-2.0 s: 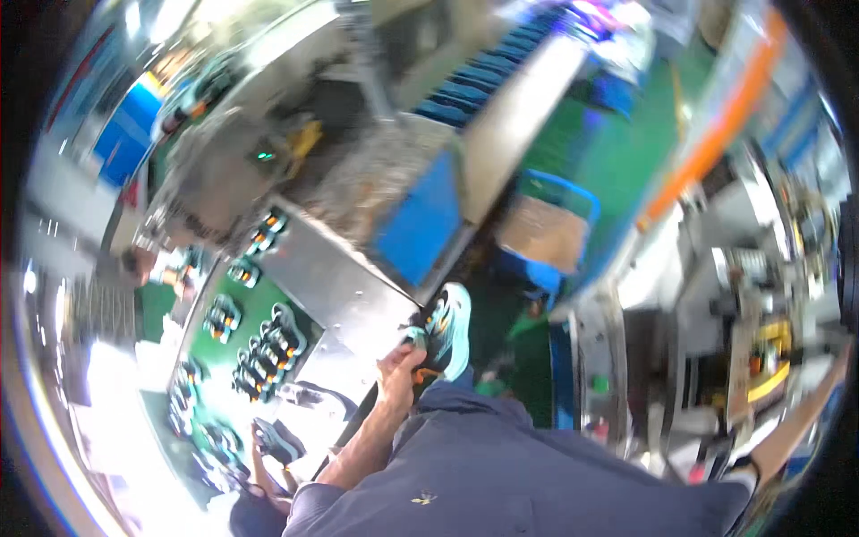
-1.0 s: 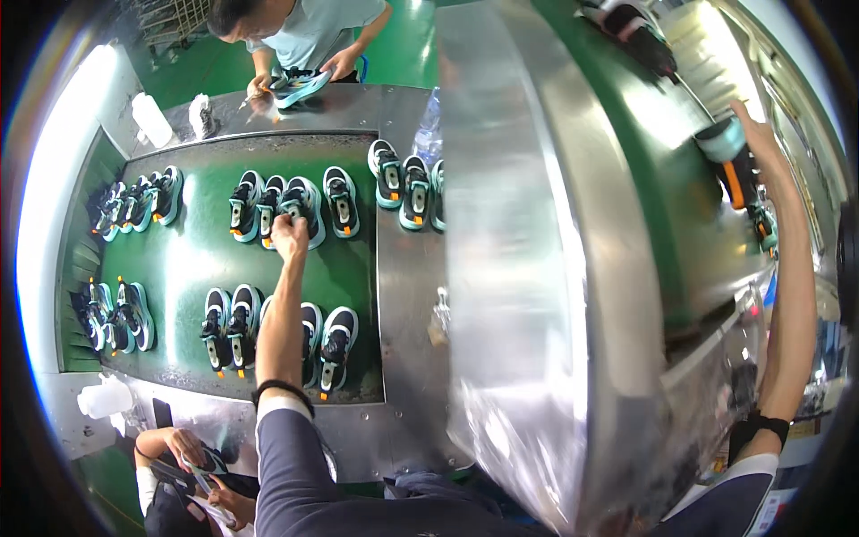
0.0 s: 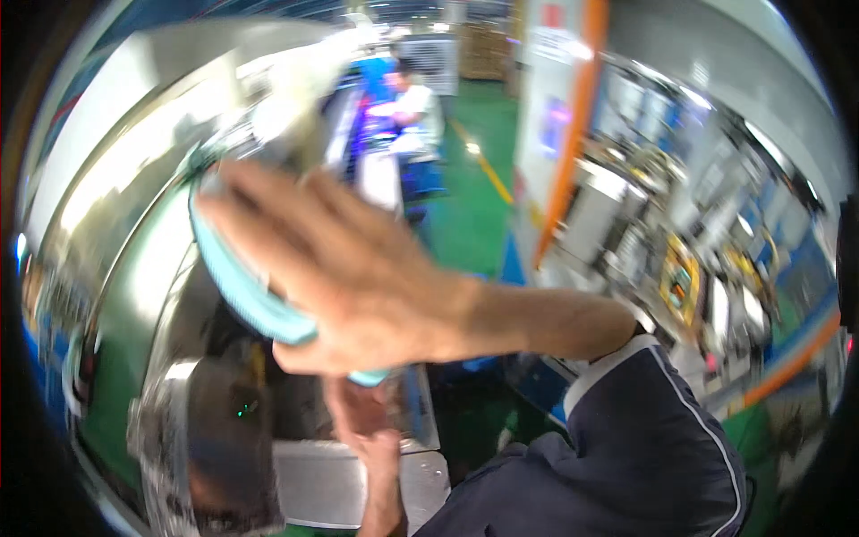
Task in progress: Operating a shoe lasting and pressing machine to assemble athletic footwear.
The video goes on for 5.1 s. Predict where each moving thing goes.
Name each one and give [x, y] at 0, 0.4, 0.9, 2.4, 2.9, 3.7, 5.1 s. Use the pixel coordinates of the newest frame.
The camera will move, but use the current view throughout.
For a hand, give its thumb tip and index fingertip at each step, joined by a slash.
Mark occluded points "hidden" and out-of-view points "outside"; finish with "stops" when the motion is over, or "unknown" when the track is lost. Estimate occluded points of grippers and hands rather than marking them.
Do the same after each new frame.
black and teal sneaker: [255, 279] [625, 278] [717, 344] [663, 275] hidden hidden hidden
black and teal sneaker: [680, 283] [680, 283] [672, 276] [520, 432] [357, 536] outside hidden
black and teal sneaker: [77, 381] [77, 381] [77, 381] [77, 381] [77, 381] hidden [695, 278]
left hand: [395, 424]/[356, 366] [615, 305]/[602, 281] [667, 283]/[655, 277] [510, 453]/[503, 451] outside outside [668, 296]/[660, 282]
right hand: [278, 345]/[215, 201] [650, 290]/[652, 264] [727, 345]/[736, 338] [578, 365]/[575, 358] [486, 270]/[480, 261] unknown

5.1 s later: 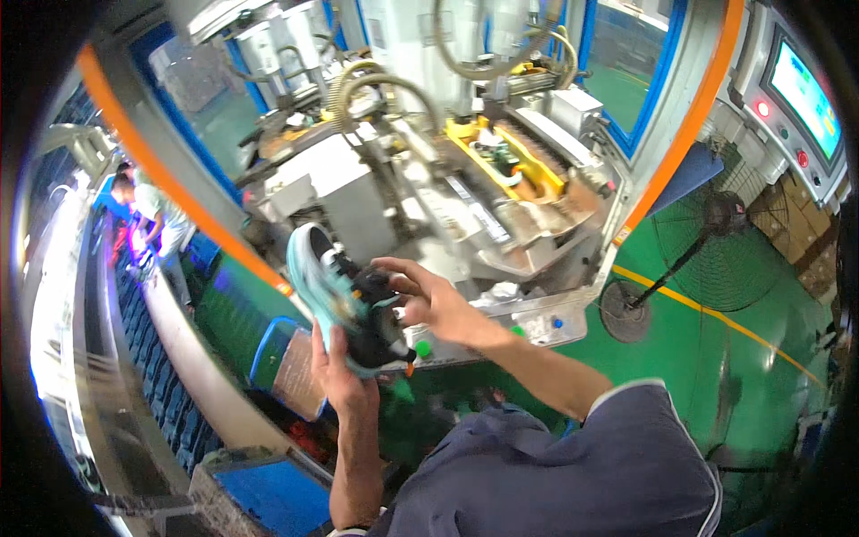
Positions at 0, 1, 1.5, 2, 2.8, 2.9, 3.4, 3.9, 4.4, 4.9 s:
black and teal sneaker: [344, 299] [487, 151] [462, 163] [462, 163] [462, 163] [462, 163] hidden hidden hidden hidden
black and teal sneaker: [495, 152] [455, 158] [331, 349] [373, 340] [481, 268] [452, 308] outside outside outside hidden
left hand: [344, 328]/[338, 299] [421, 226]/[421, 222] [316, 423]/[318, 415] [341, 414]/[343, 403] [434, 377]/[412, 360] [435, 395]/[415, 383] outside outside outside outside
right hand: [395, 299]/[386, 254] [485, 146]/[498, 136] [443, 207]/[445, 192] [431, 351]/[426, 342] [454, 347]/[438, 313] [449, 369]/[436, 345] [262, 478]/[252, 472] unknown

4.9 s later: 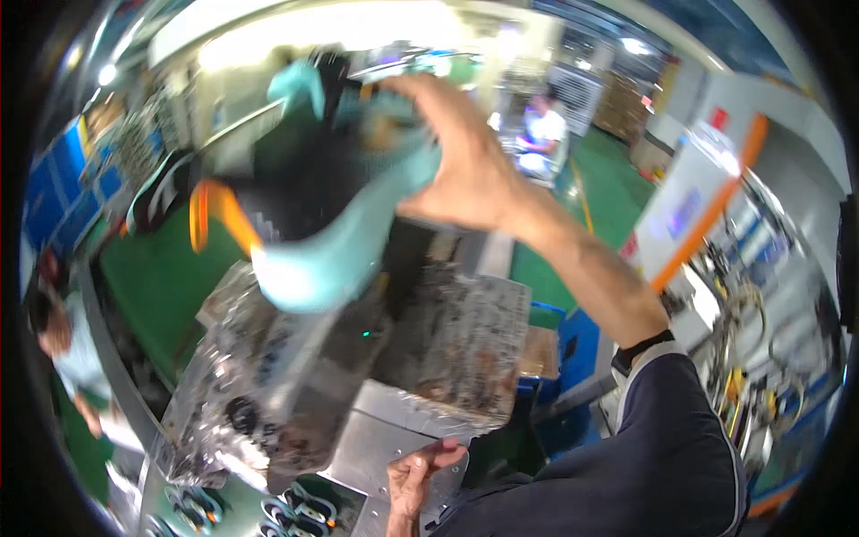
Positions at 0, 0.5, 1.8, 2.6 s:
black and teal sneaker: [322, 188] [673, 372] [710, 403] [703, 398]
black and teal sneaker: hidden [764, 412] [727, 387] [663, 391]
left hand: [417, 455]/[445, 450] [674, 387]/[675, 381] [683, 392]/[679, 390] [631, 392]/[625, 393]
right hand: [395, 189]/[386, 93] [695, 417]/[721, 372] [718, 395]/[722, 400] [605, 439]/[609, 431]

